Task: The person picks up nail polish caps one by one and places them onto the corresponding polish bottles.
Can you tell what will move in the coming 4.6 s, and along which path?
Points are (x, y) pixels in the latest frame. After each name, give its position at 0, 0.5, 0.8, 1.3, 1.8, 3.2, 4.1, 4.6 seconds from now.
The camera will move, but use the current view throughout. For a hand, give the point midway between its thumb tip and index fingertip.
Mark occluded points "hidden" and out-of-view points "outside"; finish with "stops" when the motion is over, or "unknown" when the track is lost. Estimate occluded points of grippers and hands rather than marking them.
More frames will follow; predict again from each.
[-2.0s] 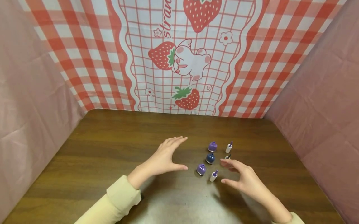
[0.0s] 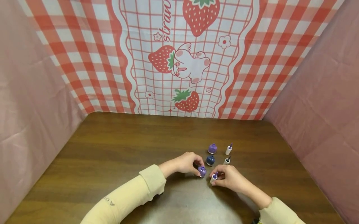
purple nail polish bottle: (202, 171) (199, 171) (197, 169) (193, 165) (187, 155) (175, 148) (176, 150) (178, 149)
white cap with purple brush: (214, 179) (215, 178) (215, 175) (215, 164) (216, 149) (208, 131) (205, 137) (204, 139)
left hand: (205, 171) (202, 172) (200, 170) (196, 165) (190, 156) (179, 148) (181, 150) (184, 149)
right hand: (214, 179) (215, 178) (215, 175) (216, 166) (216, 151) (210, 133) (206, 138) (205, 141)

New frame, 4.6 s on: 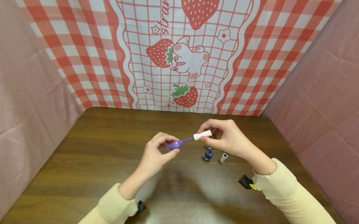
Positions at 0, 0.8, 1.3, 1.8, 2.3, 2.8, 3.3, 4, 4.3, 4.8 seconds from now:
purple nail polish bottle: (176, 145) (177, 147) (178, 147) (181, 148) (185, 148) (185, 145) stops
white cap with purple brush: (203, 135) (198, 138) (196, 140) (193, 139) (191, 137) stops
left hand: (182, 145) (183, 147) (185, 147) (187, 147) (189, 147) (190, 144) stops
right hand: (203, 137) (199, 139) (196, 141) (194, 140) (192, 139) (192, 135) (190, 132) (192, 132) (192, 134) (192, 136)

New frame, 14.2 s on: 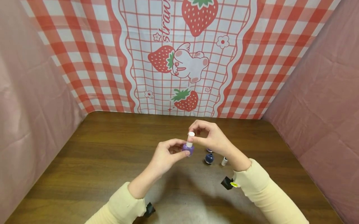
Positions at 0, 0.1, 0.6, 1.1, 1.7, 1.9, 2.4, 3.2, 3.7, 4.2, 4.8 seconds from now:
purple nail polish bottle: (188, 149) (188, 148) (188, 149) (185, 147) (184, 148) (178, 143) (161, 134) (142, 126) (142, 126) (144, 130) (145, 133)
white cap with purple brush: (191, 139) (190, 138) (190, 139) (188, 138) (186, 139) (179, 135) (162, 127) (142, 119) (142, 120) (143, 124) (144, 126)
left hand: (192, 147) (192, 147) (192, 147) (190, 145) (189, 146) (182, 142) (165, 133) (147, 125) (147, 125) (148, 129) (149, 132)
right hand: (192, 137) (191, 135) (191, 136) (189, 135) (195, 135) (205, 133) (228, 137) (241, 151) (236, 156) (230, 160) (227, 160)

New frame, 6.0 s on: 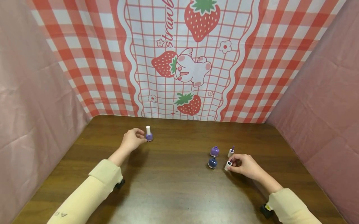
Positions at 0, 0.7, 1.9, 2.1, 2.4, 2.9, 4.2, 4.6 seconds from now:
left hand: (149, 136) (168, 140) (201, 147) (205, 148) (210, 151) (216, 159) (215, 161) (212, 160)

